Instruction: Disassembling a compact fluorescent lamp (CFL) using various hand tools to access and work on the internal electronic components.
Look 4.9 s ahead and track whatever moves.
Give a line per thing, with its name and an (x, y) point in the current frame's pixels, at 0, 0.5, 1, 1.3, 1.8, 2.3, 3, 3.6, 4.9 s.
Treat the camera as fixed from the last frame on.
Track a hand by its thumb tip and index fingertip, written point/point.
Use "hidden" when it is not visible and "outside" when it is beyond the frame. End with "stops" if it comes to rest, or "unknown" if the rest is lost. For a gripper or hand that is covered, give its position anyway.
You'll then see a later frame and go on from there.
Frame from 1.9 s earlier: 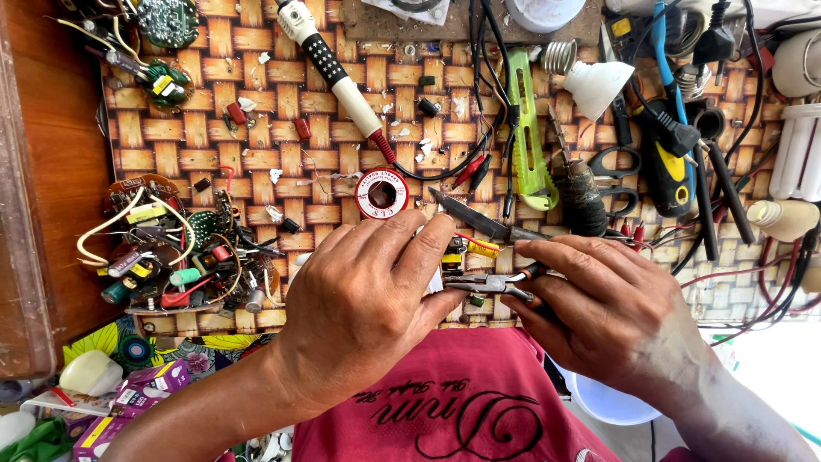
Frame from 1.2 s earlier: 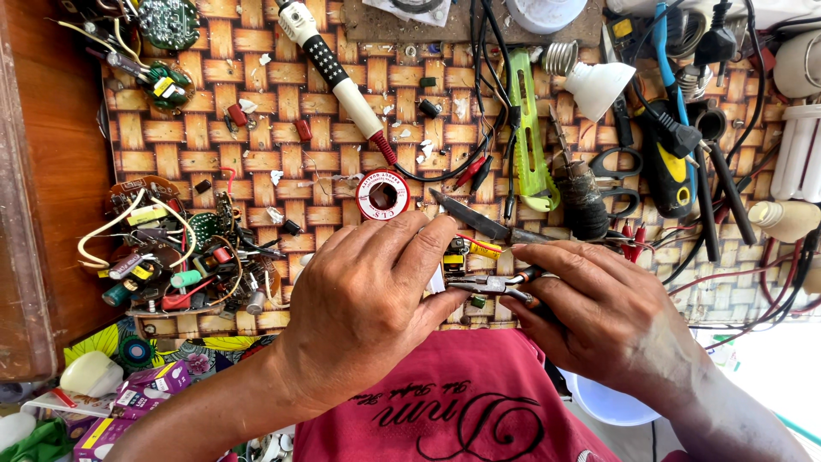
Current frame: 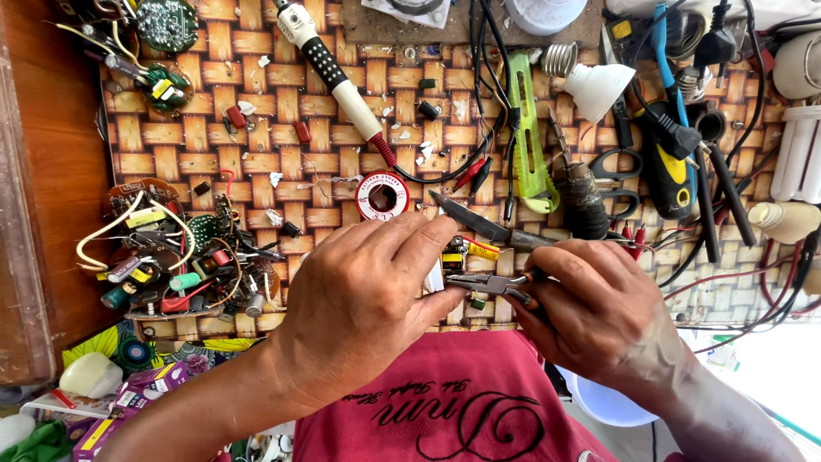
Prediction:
needle-nose pliers: (498, 285) (492, 288) (542, 283) (498, 298) (496, 298) (490, 296) (497, 291) (486, 294) (485, 286)
white CFL base with circuit board: (441, 266) (427, 276) (414, 274) (430, 280) (437, 279) (434, 277) (407, 274) (428, 277) (417, 276)
left hand: (456, 297)/(453, 224) (447, 302)/(441, 253) (452, 283)/(429, 230) (444, 306)/(440, 239) (447, 306)/(439, 233) (445, 306)/(436, 230) (437, 286)/(425, 230) (439, 308)/(431, 232) (434, 306)/(433, 230)
right hand: (514, 302)/(535, 291) (515, 290)/(532, 283) (540, 296)/(557, 283) (502, 315)/(521, 291) (500, 313)/(527, 305) (498, 312)/(522, 301) (504, 304)/(531, 284) (496, 310)/(522, 290) (505, 290)/(538, 291)

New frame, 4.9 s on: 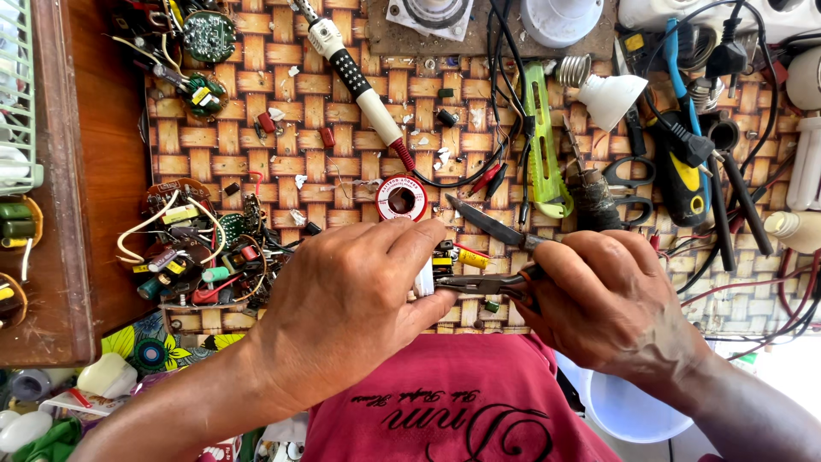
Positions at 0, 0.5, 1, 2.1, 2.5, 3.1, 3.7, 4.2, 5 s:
needle-nose pliers: (498, 284) (496, 294) (507, 301) (494, 290) (493, 288) (496, 288) (508, 280) (501, 265) (505, 255)
white CFL base with circuit board: (432, 271) (424, 286) (432, 294) (434, 272) (429, 273) (424, 283) (440, 272) (438, 250) (435, 240)
left hand: (448, 300)/(449, 225) (453, 315)/(441, 261) (460, 325)/(446, 270) (450, 299)/(436, 222) (446, 303)/(437, 226) (453, 312)/(445, 250) (461, 292)/(448, 231) (453, 249)/(430, 205) (456, 247)/(430, 201)
right hand: (517, 287)/(549, 289) (514, 284)/(536, 265) (520, 271)/(546, 252) (502, 302)/(525, 291) (512, 296)/(534, 279) (513, 253)/(532, 240) (523, 268)/(552, 263) (502, 284)/(529, 289) (509, 263)/(541, 269)

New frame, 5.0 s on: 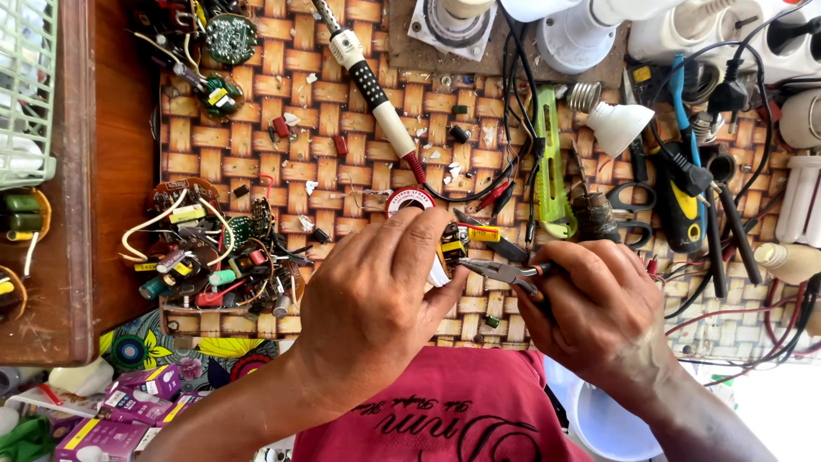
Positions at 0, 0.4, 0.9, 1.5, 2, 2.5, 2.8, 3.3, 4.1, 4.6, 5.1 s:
needle-nose pliers: (511, 273) (507, 267) (505, 265) (515, 274) (500, 280) (500, 280) (497, 279) (497, 282) (503, 300) (492, 301) (493, 302)
white CFL base with circuit board: (445, 255) (447, 254) (446, 252) (430, 251) (438, 256) (437, 255) (438, 256) (434, 256) (440, 279) stops
left hand: (465, 263)/(443, 217) (467, 259)/(444, 216) (464, 257)/(442, 215) (467, 255)/(434, 213) (460, 277)/(451, 221) (458, 271)/(443, 214) (456, 266)/(440, 215) (448, 270)/(435, 219) (453, 305)/(453, 236) (445, 307)/(448, 236) (452, 310)/(452, 239)
right hand: (514, 281)/(545, 289) (516, 274)/(545, 282) (511, 272)/(537, 279) (520, 282)/(532, 272) (502, 290)/(522, 287) (504, 290)/(531, 286) (505, 290)/(530, 291) (503, 289)/(535, 297) (512, 313)/(537, 309) (498, 315)/(528, 313) (501, 313)/(531, 314)

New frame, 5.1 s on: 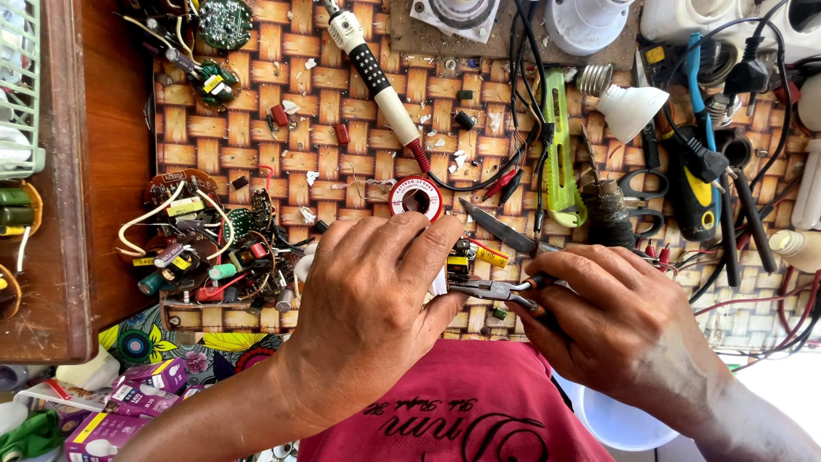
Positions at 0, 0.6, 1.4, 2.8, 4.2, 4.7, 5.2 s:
needle-nose pliers: (502, 291) (501, 290) (509, 303) (508, 297) (519, 298) (513, 298) (511, 299)
white CFL base with circuit board: (449, 268) (436, 273) (435, 286) (445, 277) stops
left hand: (458, 301)/(459, 227) (451, 306)/(458, 222) (461, 321)/(455, 256) (458, 312)/(456, 229) (462, 311)/(459, 234) stops
right hand: (510, 303)/(541, 304) (527, 286)/(539, 262) (525, 261)/(540, 249) (528, 305)/(550, 296) (535, 311)/(547, 291) (533, 307)/(547, 293) (531, 305)/(547, 291)

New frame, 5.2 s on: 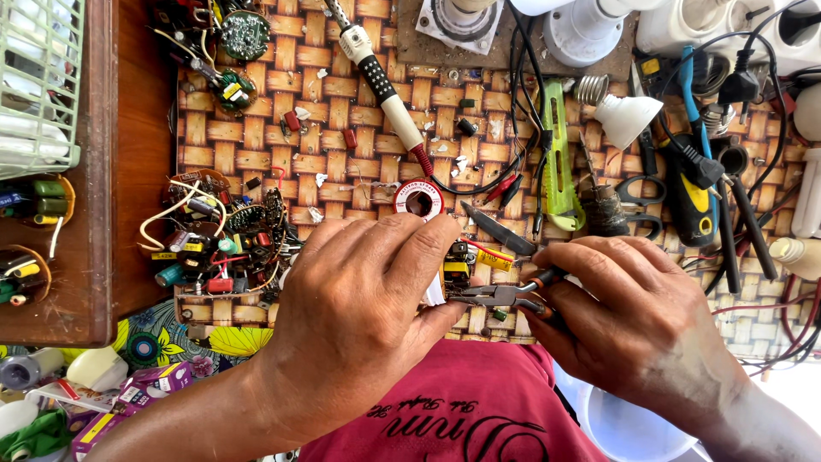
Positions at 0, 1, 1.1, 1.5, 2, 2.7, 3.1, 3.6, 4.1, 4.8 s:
needle-nose pliers: (507, 295) (515, 292) (509, 288) (503, 293) (504, 293) (501, 290) (496, 289) (510, 315) (555, 297) (502, 294)
white CFL base with circuit board: (444, 275) (427, 267) (430, 271) (441, 273) (442, 272) (434, 269) (424, 279) (431, 308) (423, 278) (441, 275)
left hand: (461, 311)/(456, 228) (456, 289)/(436, 225) (448, 302)/(438, 228) (451, 301)/(454, 225) (457, 307)/(454, 224) (445, 303)/(447, 227) (444, 309)/(445, 232) (471, 342)/(453, 284) (461, 295)/(437, 233) (456, 295)/(446, 232)
right hand: (525, 301)/(541, 289) (534, 300)/(550, 284) (529, 296)/(540, 278) (525, 299)/(535, 286) (521, 298)/(545, 298) (519, 293)/(539, 271) (513, 284)/(530, 263) (523, 275)/(545, 251) (559, 296)/(580, 296) (501, 308)/(526, 298)

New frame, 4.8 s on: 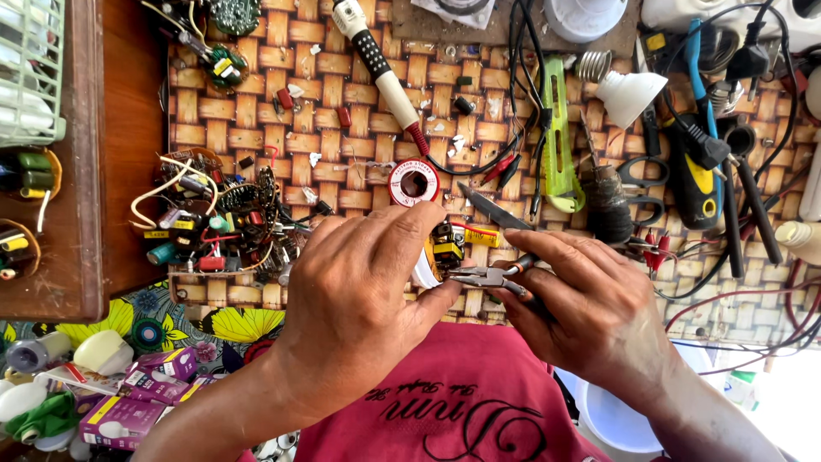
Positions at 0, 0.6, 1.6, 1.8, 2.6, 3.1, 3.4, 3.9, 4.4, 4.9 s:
needle-nose pliers: (496, 277) (503, 279) (513, 268) (509, 274) (518, 260) (520, 256) (520, 275) (571, 225) (560, 196) (560, 196)
white CFL base with circuit board: (434, 257) (436, 260) (447, 243) (433, 237) (445, 237) (448, 232) (437, 226) (438, 236) (489, 248) (526, 254)
left hand: (450, 278)/(439, 212) (455, 281)/(438, 218) (471, 253)/(447, 198) (463, 242)/(435, 203) (469, 244)/(445, 200) (472, 239)/(452, 196) (475, 230)/(440, 188) (484, 251)/(450, 199) (526, 276)/(505, 210) (569, 303)/(532, 217)
right hand: (496, 291)/(521, 281) (504, 291)/(535, 287) (518, 275)/(546, 275) (511, 285)/(544, 287) (524, 268)/(553, 273) (529, 262)/(557, 275) (522, 281)/(551, 277) (558, 235)/(579, 240) (523, 250)/(528, 214) (580, 268)/(596, 253)

